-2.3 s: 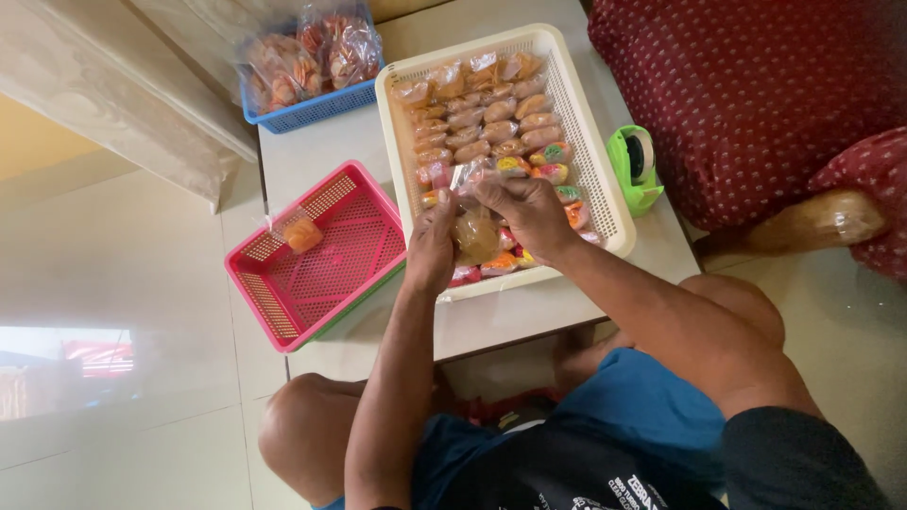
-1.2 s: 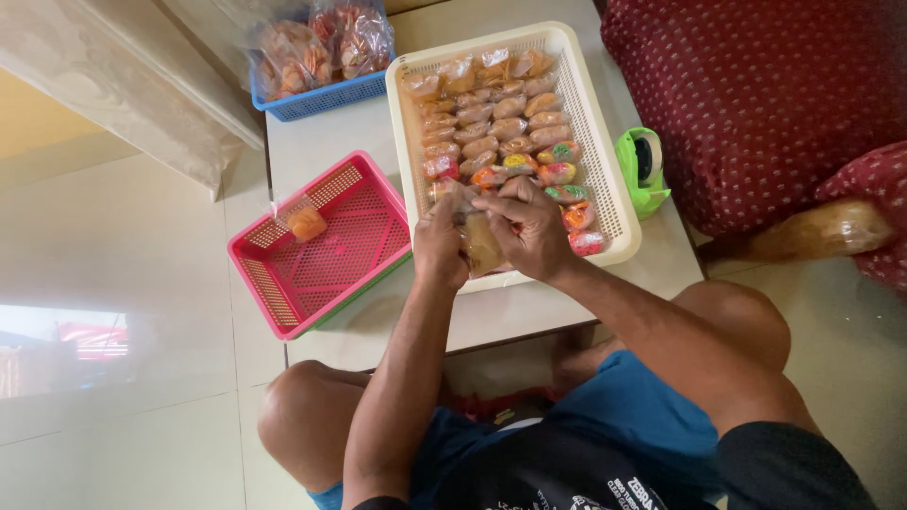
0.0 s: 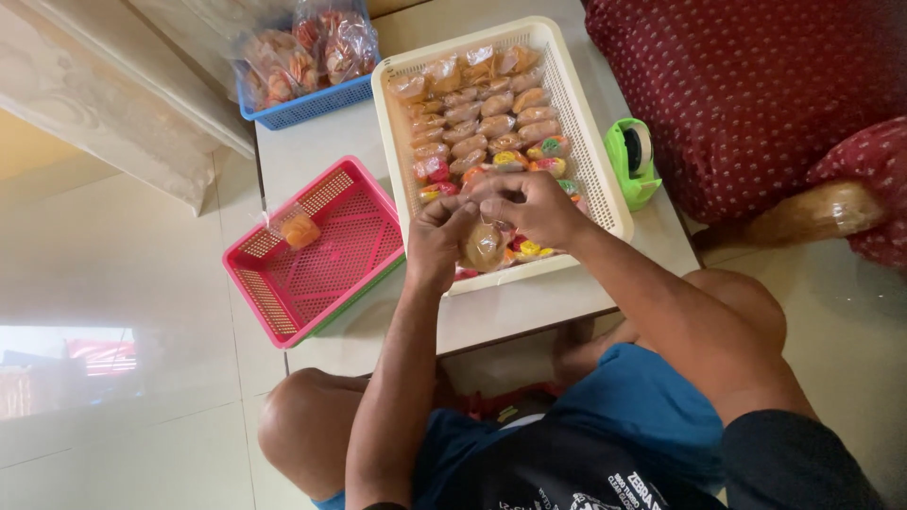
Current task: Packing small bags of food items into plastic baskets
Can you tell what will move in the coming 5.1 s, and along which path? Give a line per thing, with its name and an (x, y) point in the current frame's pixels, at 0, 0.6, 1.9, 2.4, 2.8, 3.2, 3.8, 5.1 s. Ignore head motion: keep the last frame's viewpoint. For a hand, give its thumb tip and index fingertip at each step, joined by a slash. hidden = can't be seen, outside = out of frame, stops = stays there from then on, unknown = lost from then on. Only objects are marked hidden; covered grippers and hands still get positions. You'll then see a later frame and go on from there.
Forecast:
left hand: (480, 204)/(478, 200) (477, 202)/(474, 198) (466, 192)/(477, 193) (478, 210)/(478, 213) (482, 209)/(481, 208) (484, 211)/(485, 210) (474, 207)/(473, 201) (503, 222)/(501, 205)
right hand: (476, 201)/(472, 187) (488, 190)/(489, 189) (485, 187)/(478, 189) (483, 220)/(476, 185) (489, 204)/(481, 185) (483, 201)/(475, 190) (490, 206)/(480, 203) (488, 220)/(489, 200)

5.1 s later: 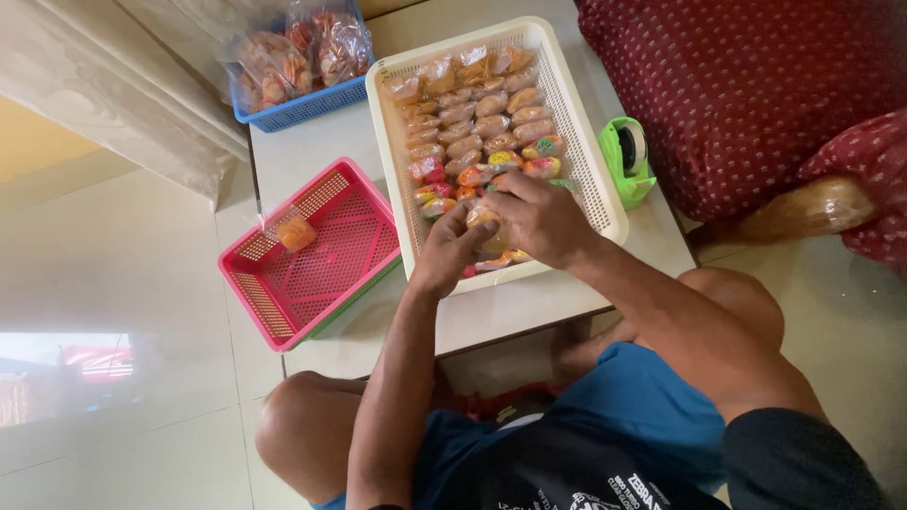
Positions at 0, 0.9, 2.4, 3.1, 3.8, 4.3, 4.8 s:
brown snack in clear plastic bag: (486, 227) (476, 211) (611, 169) (611, 173) (611, 174) (613, 172) (601, 171)
left hand: (499, 220)/(497, 204) (471, 199)/(468, 183) (615, 171)/(609, 158) (617, 173)/(610, 160) (615, 173)/(608, 160) (618, 170)/(612, 157) (602, 172)/(597, 156)
right hand: (485, 218)/(485, 198) (489, 186)/(493, 176) (659, 157)/(653, 156) (644, 171)/(641, 176) (646, 191)/(644, 196) (636, 201)/(635, 204) (658, 184)/(647, 183)

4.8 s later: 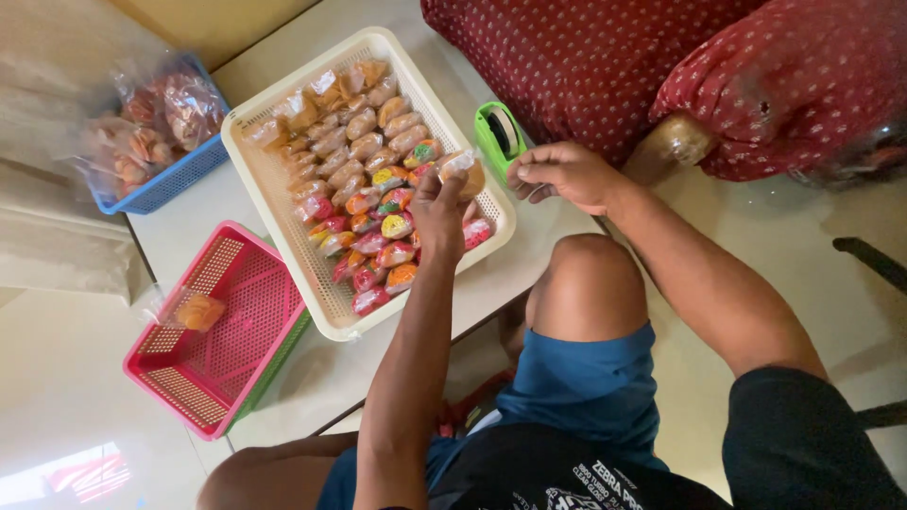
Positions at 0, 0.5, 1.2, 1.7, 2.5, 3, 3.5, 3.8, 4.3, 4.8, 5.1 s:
brown snack in clear plastic bag: (462, 174) (434, 181) (429, 188) (417, 189) (394, 195) (326, 178) (270, 143) (262, 147) stops
left hand: (462, 176)/(454, 161) (440, 193)/(420, 167) (421, 203)/(402, 179) (414, 218)/(389, 182) (384, 223)/(382, 211) (314, 199)/(308, 190) (248, 162)/(258, 151) (247, 152)/(254, 159) (244, 177)/(239, 167) (120, 333)/(103, 299) (142, 334)/(130, 306)
right hand: (515, 173)/(508, 173) (445, 186)/(444, 187) (426, 190)/(439, 200) (404, 196)/(436, 196) (390, 209)/(384, 191) (325, 187)/(317, 169) (255, 143)/(264, 139) (252, 146)/(248, 125) (256, 150)/(245, 123) (178, 269)/(152, 257) (155, 301)/(131, 300)

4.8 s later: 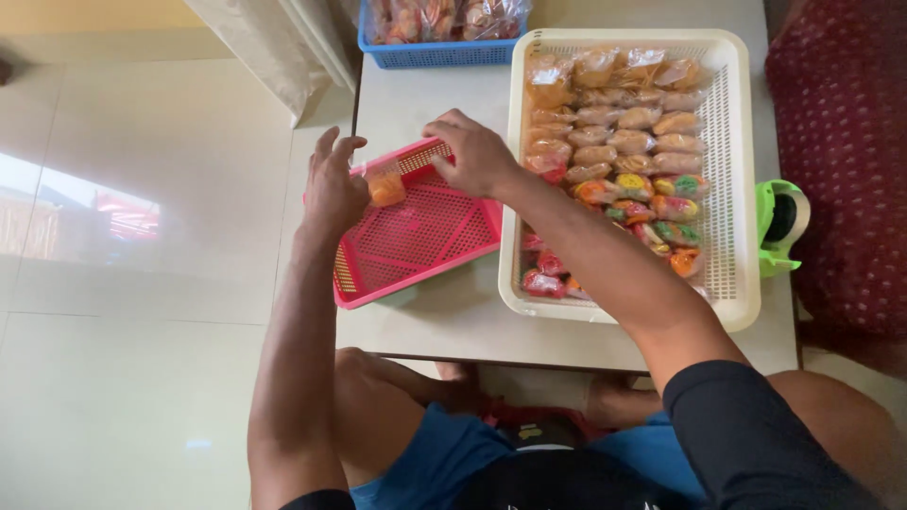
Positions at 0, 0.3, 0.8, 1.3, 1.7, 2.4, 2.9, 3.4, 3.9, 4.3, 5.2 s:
golden square snack in clear plastic bag: (384, 188) (386, 190) (393, 201) (476, 234) (566, 229) (585, 241) (579, 255) (590, 263) (584, 259) (586, 259) (607, 256)
left hand: (355, 182)/(362, 145) (359, 191)/(366, 161) (368, 199)/(366, 199) (483, 239)/(473, 235) (617, 223)/(612, 214) (634, 221)/(639, 210) (597, 203)/(597, 209) (621, 218)/(616, 219) (588, 201)/(598, 212) (605, 206)/(610, 221) (656, 240)/(651, 226)
right hand: (434, 160)/(421, 135) (392, 173)/(373, 157) (395, 184)/(403, 183) (512, 234)/(509, 207) (603, 254)/(592, 209) (646, 225)/(628, 242) (626, 248)/(635, 250) (660, 222)/(643, 254) (652, 243)/(641, 231) (648, 237)/(637, 243) (666, 217)/(669, 217)

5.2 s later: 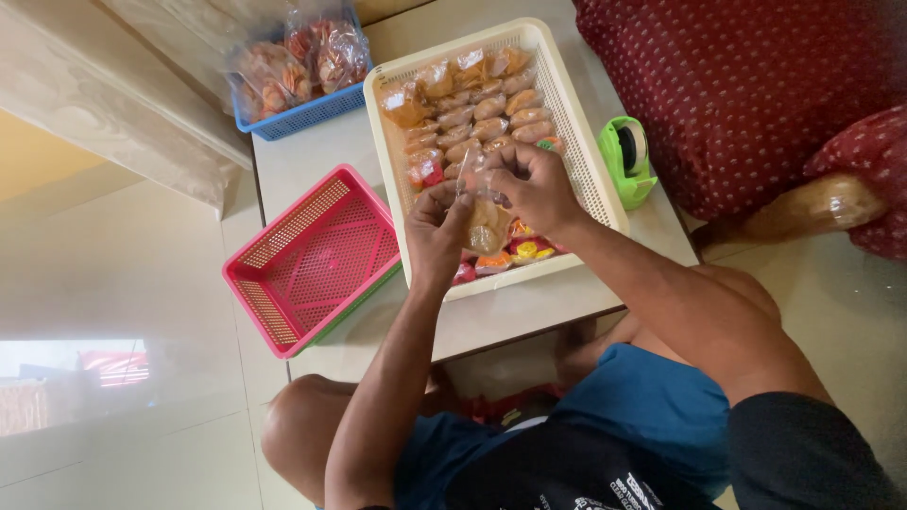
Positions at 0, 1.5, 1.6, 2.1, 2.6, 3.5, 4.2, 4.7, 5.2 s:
golden square snack in clear plastic bag: (485, 227) (473, 235) (472, 235) (477, 243) (477, 245) (479, 235) (468, 220) (457, 199) (464, 202)
left hand: (473, 193)/(468, 184) (459, 195)/(457, 189) (461, 195)/(458, 190) (460, 198)/(459, 195) (466, 203)/(463, 192) (469, 204)/(460, 190) (479, 222)/(480, 197) (459, 199)/(459, 179) (476, 207)/(465, 178)
right hand: (485, 174)/(489, 173) (473, 184)/(469, 182) (472, 194)/(469, 185) (467, 192)/(473, 184) (474, 197)/(471, 190) (477, 198)/(470, 195) (473, 217)/(470, 210) (475, 211)/(471, 211) (487, 182)/(494, 194)

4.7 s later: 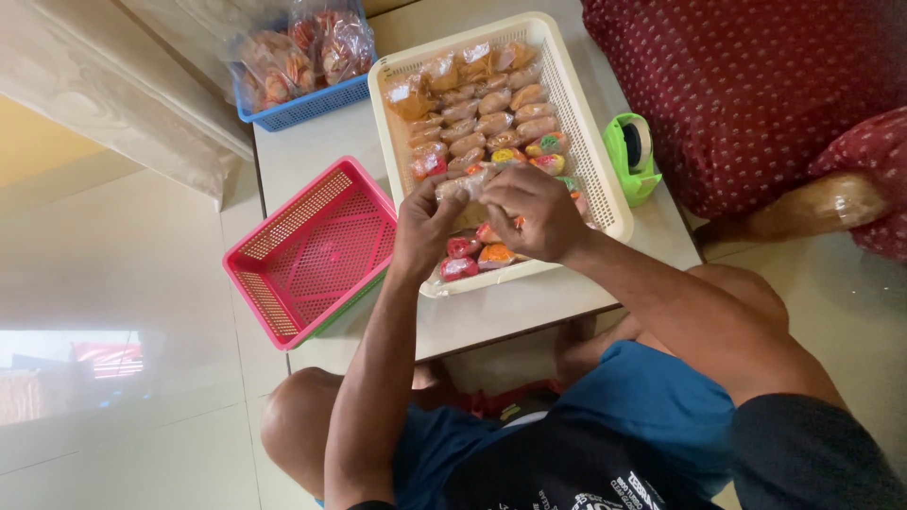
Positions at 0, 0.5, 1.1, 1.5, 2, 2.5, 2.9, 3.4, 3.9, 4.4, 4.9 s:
golden square snack in clear plastic bag: (465, 191) (471, 195) (476, 190) (470, 194) (475, 188) (566, 156) (620, 166) stops
left hand: (466, 191)/(466, 171) (483, 200)/(473, 171) (486, 201)/(474, 171) (485, 199)/(472, 172) (481, 195)/(471, 176) (573, 170)/(564, 155) (630, 167)/(618, 158) (632, 159)/(620, 154) stops
right hand: (483, 203)/(479, 203) (494, 175)/(501, 187) (501, 166)/(498, 186) (484, 185)/(494, 198) (493, 193)/(512, 193) (617, 160)/(619, 159) (653, 168)/(645, 172) (646, 169)/(643, 174) (652, 182)/(653, 189) (643, 187)/(641, 193) (641, 188)/(639, 193)

